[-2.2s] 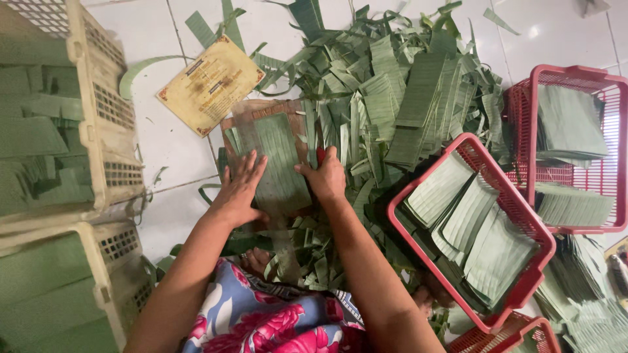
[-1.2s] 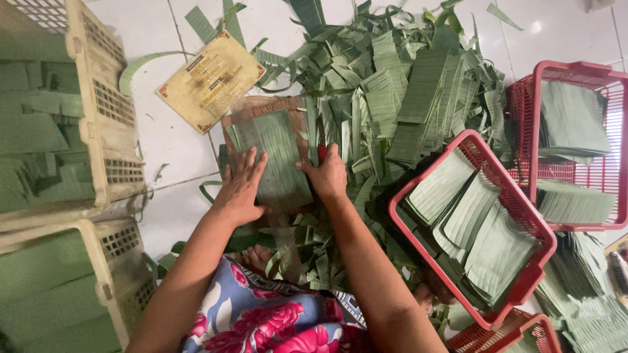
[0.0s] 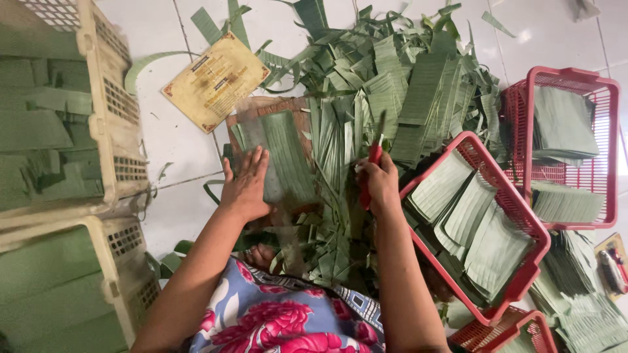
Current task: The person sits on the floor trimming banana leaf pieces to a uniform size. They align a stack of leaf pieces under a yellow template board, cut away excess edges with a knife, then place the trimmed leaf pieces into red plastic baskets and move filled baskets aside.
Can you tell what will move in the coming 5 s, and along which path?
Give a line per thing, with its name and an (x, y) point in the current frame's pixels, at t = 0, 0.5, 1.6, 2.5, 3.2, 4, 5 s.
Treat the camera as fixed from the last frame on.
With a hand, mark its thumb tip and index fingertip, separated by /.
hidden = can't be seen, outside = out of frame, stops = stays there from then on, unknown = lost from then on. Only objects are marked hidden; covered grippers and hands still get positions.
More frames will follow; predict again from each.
red-handled knife: (375, 154) (324, 183) (319, 164) (272, 151) (281, 183) (305, 242) (270, 142)
left hand: (273, 210)/(263, 151) (274, 211)/(263, 152) (272, 212)/(271, 157) (275, 213)/(264, 152) (260, 184)/(267, 142) (273, 208)/(263, 151) (275, 210)/(263, 152)
right hand: (365, 160)/(366, 153) (316, 185)/(323, 182) (303, 189)/(319, 171) (265, 162)/(279, 161) (276, 195)/(288, 193) (302, 255)/(312, 248) (264, 152)/(277, 153)

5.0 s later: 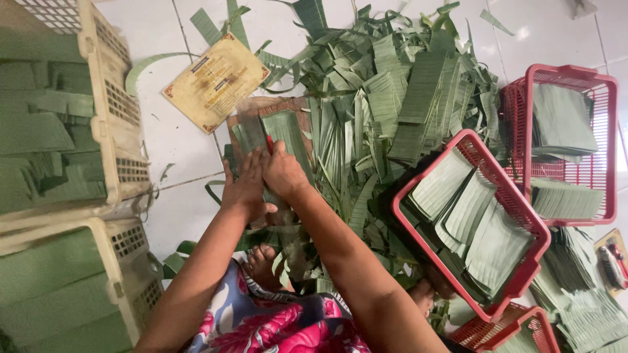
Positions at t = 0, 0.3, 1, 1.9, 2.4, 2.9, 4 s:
red-handled knife: (270, 142) (272, 152) (311, 260) stops
stack of banana leaf pieces: (290, 147) (290, 147) (290, 147) (282, 148) (290, 136) (377, 155) (510, 251)
left hand: (275, 209)/(263, 152) (274, 209)/(267, 155) (275, 208)/(264, 150) (271, 210)/(262, 152) (273, 211)/(261, 151) (266, 210)/(254, 151) (262, 209)/(249, 148)
right hand: (263, 152)/(277, 153) (267, 162)/(280, 162) (314, 244)/(325, 243) (279, 165)/(300, 145) (289, 158)/(306, 131) (364, 160)/(390, 123) (472, 230)/(502, 232)

